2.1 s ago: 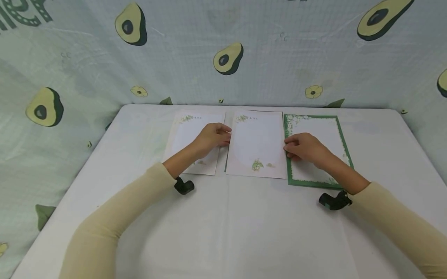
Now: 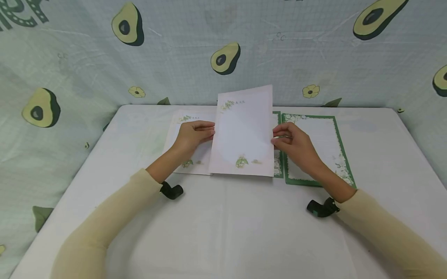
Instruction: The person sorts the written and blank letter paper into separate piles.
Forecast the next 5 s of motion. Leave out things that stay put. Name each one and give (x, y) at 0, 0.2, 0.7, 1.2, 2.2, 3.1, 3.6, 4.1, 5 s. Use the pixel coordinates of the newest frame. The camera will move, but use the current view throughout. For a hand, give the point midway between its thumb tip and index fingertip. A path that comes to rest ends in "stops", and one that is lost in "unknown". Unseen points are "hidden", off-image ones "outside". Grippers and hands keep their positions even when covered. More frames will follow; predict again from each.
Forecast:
pale pink floral letter sheet: (243, 133) (238, 132) (220, 129) (203, 131) (188, 137) stops
green-bordered letter sheet: (277, 151) (277, 151) (277, 151) (277, 151) (277, 151) (277, 151) (277, 151) (277, 151) (259, 139)
left hand: (212, 128) (207, 127) (188, 126) (175, 125) (162, 128) (164, 131) (167, 131) (197, 131) (226, 131)
right hand: (270, 136) (265, 136) (246, 133) (229, 134) (210, 136) (214, 140) (263, 145) (285, 145) (281, 140)

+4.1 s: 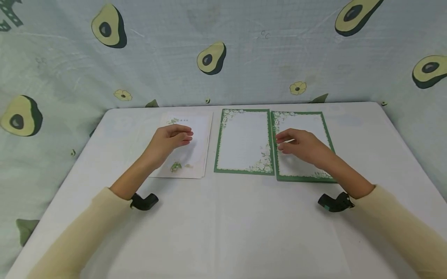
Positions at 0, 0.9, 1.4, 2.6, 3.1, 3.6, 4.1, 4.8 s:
green-bordered letter sheet: (244, 140) (244, 140) (246, 142) (247, 135) (256, 131) (257, 130) (260, 129) (275, 135)
left hand: (186, 133) (215, 131) (218, 130) (217, 130) (224, 129) (225, 127) (229, 126) (246, 127)
right hand: (274, 143) (270, 138) (268, 138) (271, 128) (283, 126) (282, 124) (283, 123) (299, 129)

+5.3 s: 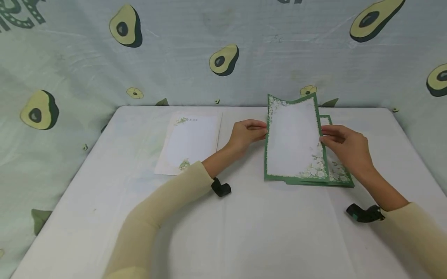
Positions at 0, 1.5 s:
green-bordered letter sheet: (295, 139) (311, 146)
left hand: (264, 129) (279, 138)
right hand: (319, 133) (335, 139)

